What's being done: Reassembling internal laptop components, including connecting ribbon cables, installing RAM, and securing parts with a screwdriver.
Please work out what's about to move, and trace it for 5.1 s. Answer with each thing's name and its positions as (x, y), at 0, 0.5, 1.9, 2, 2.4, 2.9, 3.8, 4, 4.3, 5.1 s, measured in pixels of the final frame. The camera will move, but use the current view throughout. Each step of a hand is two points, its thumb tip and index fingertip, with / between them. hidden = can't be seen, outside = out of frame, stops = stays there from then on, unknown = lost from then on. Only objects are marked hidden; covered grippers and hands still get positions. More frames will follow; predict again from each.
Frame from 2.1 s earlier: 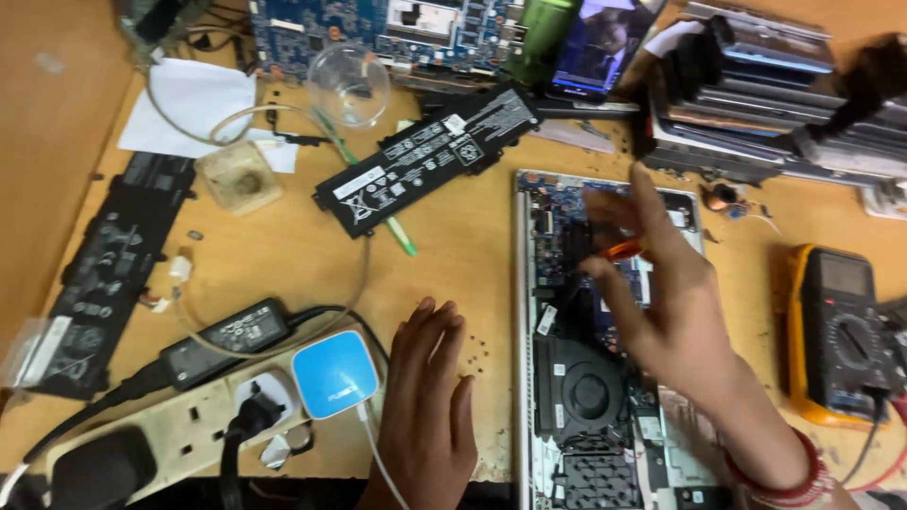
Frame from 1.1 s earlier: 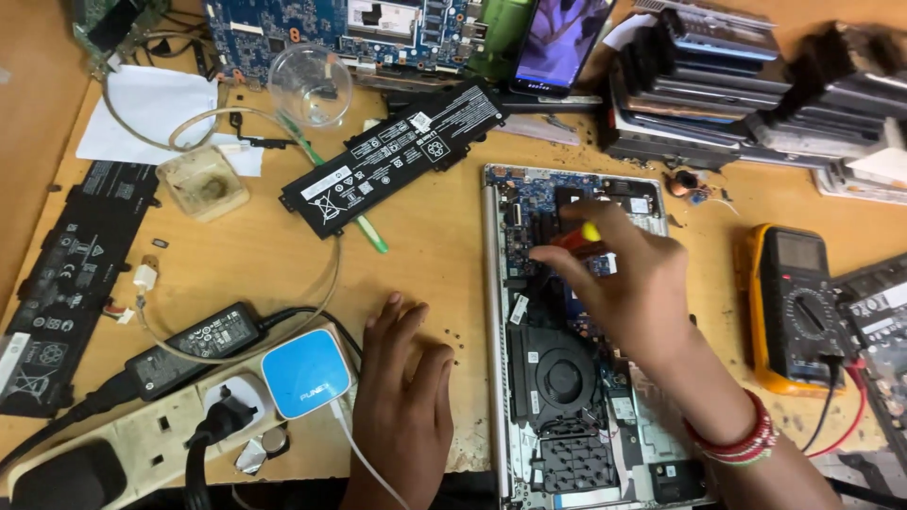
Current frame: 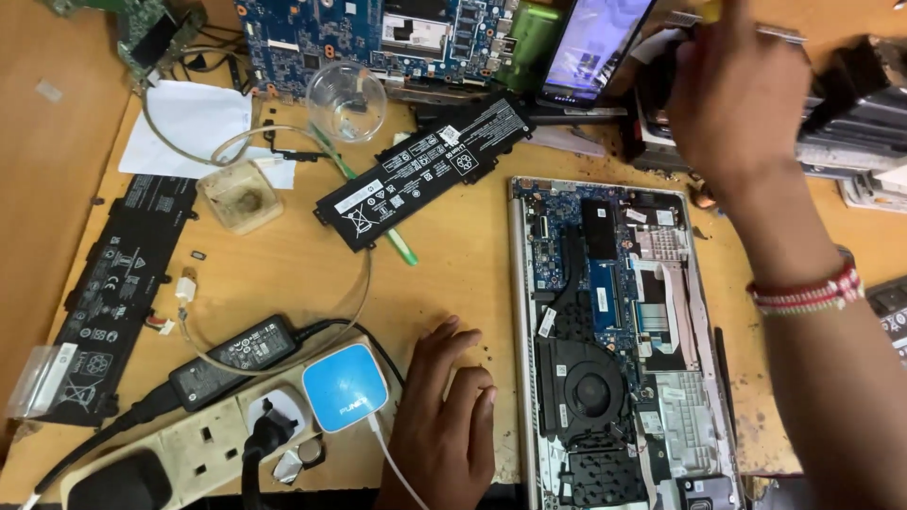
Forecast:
red and yellow screwdriver: (694, 17) (607, 354) (589, 380) (590, 380) (593, 385) (684, 321) (599, 211) (596, 212) (592, 211) (582, 220)
left hand: (486, 389)/(489, 394) (486, 381)/(491, 387) (486, 383)/(494, 380) (487, 385)/(494, 381) (487, 388)/(492, 376) (497, 395)/(493, 376) (504, 392)/(490, 377) stops
right hand: (697, 54)/outside (597, 370)/(604, 348) (591, 390)/(602, 388) (593, 392)/(604, 390) (594, 399)/(605, 393) (665, 333)/(707, 316) (590, 216)/(606, 178) (587, 217)/(602, 179) (590, 215)/(591, 181) (584, 233)/(568, 216)

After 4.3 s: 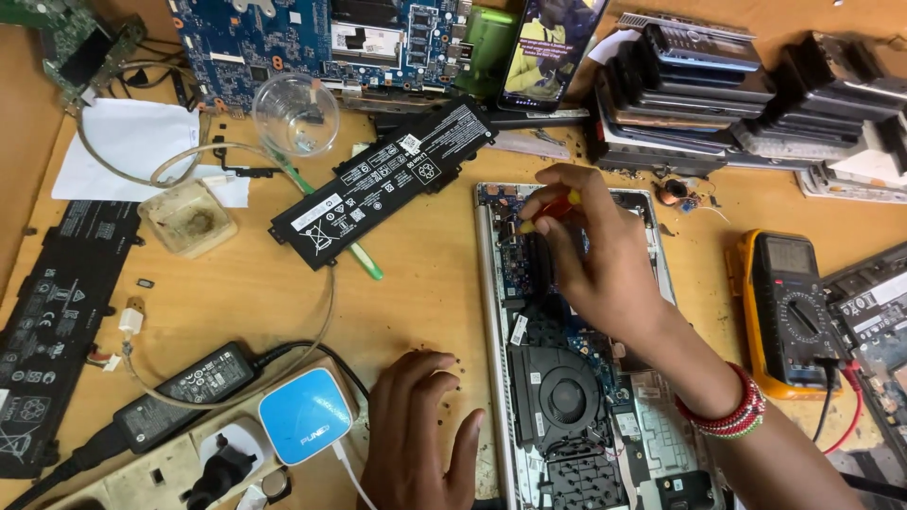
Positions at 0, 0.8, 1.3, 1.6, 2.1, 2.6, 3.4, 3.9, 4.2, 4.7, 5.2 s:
red and yellow screwdriver: (550, 213) (540, 223) (546, 208) (540, 206) (535, 208) (535, 213) (526, 218) (528, 202) (529, 208) (539, 211) (526, 208)
right hand: (549, 216)/(546, 182) (544, 235)/(526, 219) (519, 213)/(548, 206) (517, 224)/(548, 131) (511, 220)/(521, 174) (544, 217)/(519, 226) (556, 226)/(526, 241) (497, 192)/(532, 201) (517, 217)/(502, 200) (526, 225)/(501, 180) (516, 219)/(497, 206)

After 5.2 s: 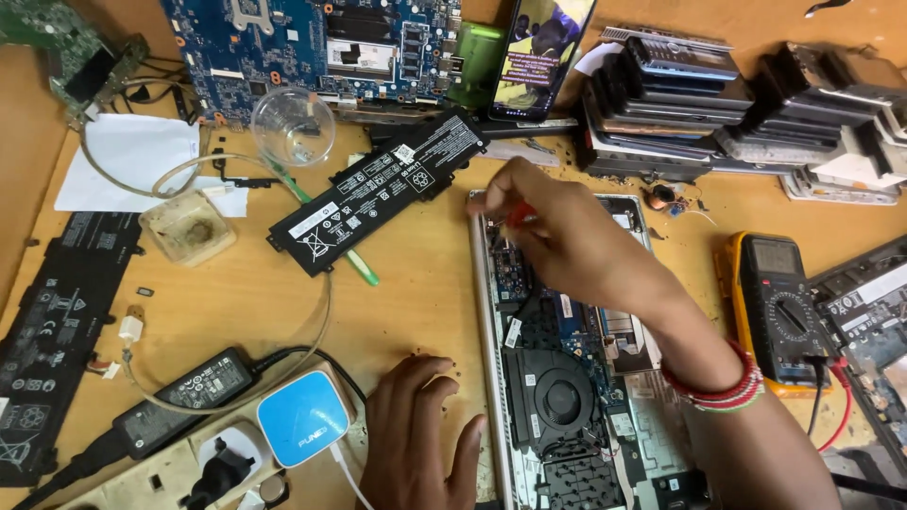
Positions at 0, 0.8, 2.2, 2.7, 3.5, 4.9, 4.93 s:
red and yellow screwdriver: (520, 215) (534, 217) (531, 211) (527, 218) (619, 401) (596, 443) (596, 442)
left hand: (479, 410)/(461, 394) (477, 416)/(459, 396) (436, 403)/(449, 380) (418, 406)/(449, 392) (474, 406)/(465, 411) (518, 448)/(494, 416) (521, 450)/(495, 410)
right hand: (510, 226)/(492, 214) (521, 227)/(518, 214) (496, 226)/(517, 183) (493, 235)/(527, 215) (601, 412)/(615, 399) (593, 456)/(613, 450) (593, 455)/(614, 448)

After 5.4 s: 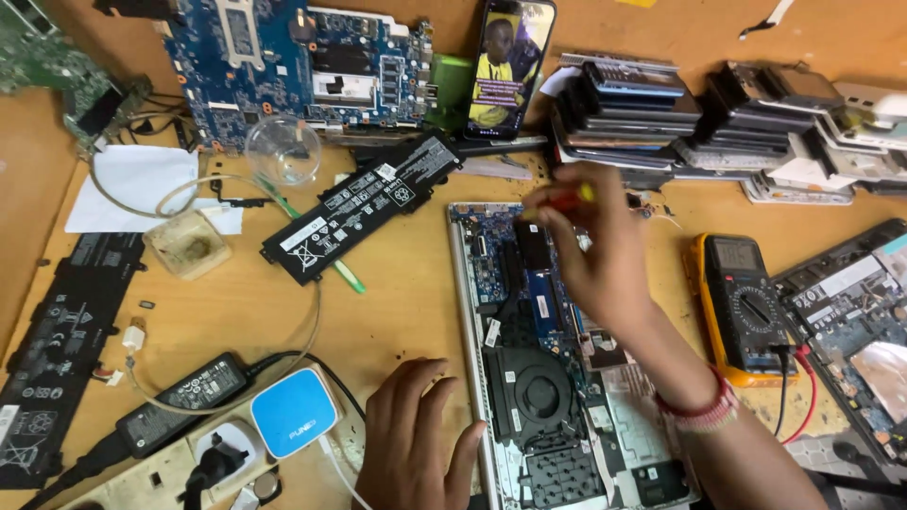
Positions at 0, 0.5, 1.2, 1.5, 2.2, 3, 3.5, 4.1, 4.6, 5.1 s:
red and yellow screwdriver: (556, 204) (523, 184) (502, 189) (510, 182) (502, 184) (497, 187) (508, 178) stops
right hand: (547, 211)/(562, 187) (517, 194)/(521, 172) (502, 199)/(490, 191) (501, 194)/(493, 159) (482, 194)/(493, 173) (492, 201)/(483, 175) (501, 196)/(488, 137) (472, 199)/(503, 184) (481, 191)/(501, 168) (480, 183)/(496, 147)

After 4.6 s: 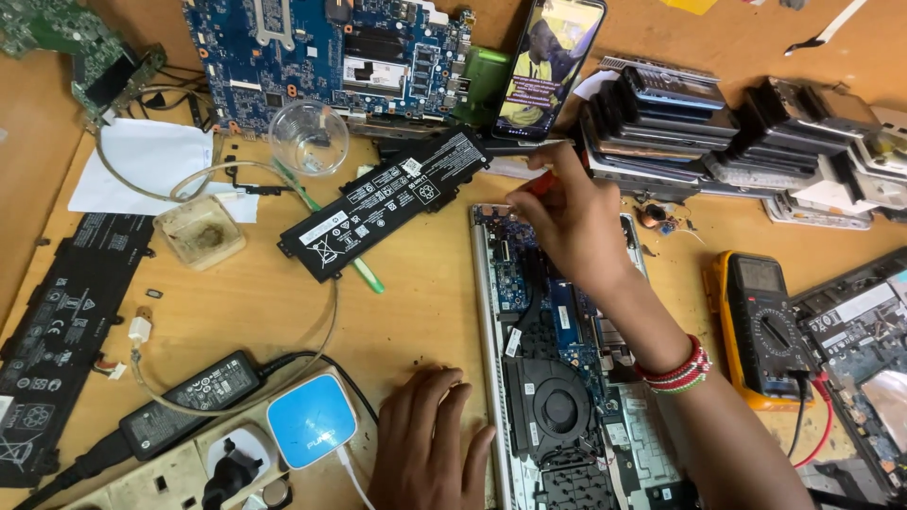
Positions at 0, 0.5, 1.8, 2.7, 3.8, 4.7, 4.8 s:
red and yellow screwdriver: (537, 186) (537, 182) (538, 178) (540, 188) (597, 303) (623, 490) (625, 490)
left hand: (491, 421)/(468, 391) (493, 421)/(469, 389) (462, 416)/(461, 388) (449, 408)/(451, 390) (468, 417)/(464, 417) (514, 453)/(503, 454) (514, 452)/(500, 455)
right hand: (510, 196)/(534, 174) (511, 187)/(530, 151) (520, 187)/(537, 111) (521, 194)/(544, 113) (566, 312)/(605, 249) (597, 496)/(629, 459) (603, 501)/(636, 468)

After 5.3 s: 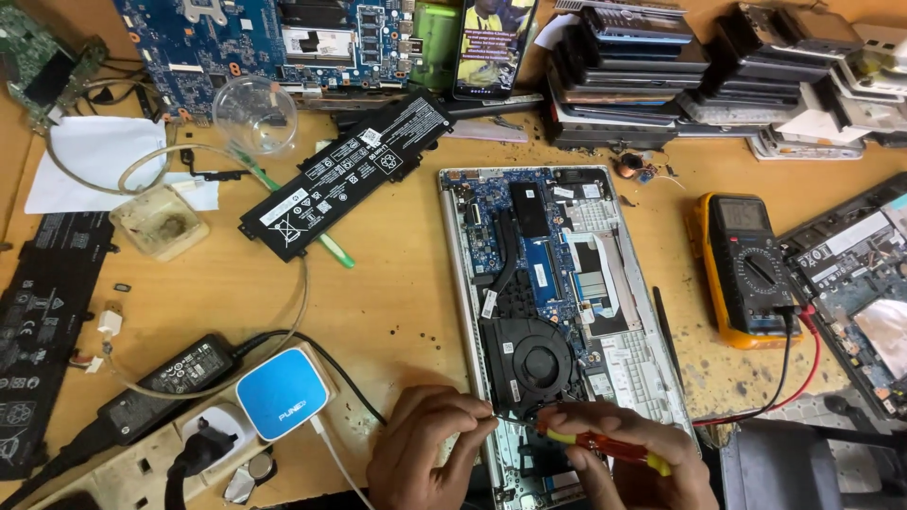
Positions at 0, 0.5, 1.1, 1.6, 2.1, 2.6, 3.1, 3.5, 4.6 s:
red and yellow screwdriver: (598, 443) (598, 444) (718, 434) (712, 432) (696, 422) (663, 425) (666, 419) (666, 411) (672, 406)
left hand: (502, 419)/(477, 421) (506, 422)/(481, 424) (491, 422)/(498, 408) (567, 440)/(600, 392) (568, 418)/(591, 391) stops
right hand: (578, 456)/(605, 422) (581, 457)/(606, 424) (684, 428)/(787, 420) (687, 432)/(763, 409) (672, 423)/(734, 394) (649, 427)/(664, 405) (624, 423)/(675, 402) (632, 417)/(682, 362) (644, 412)/(720, 356)

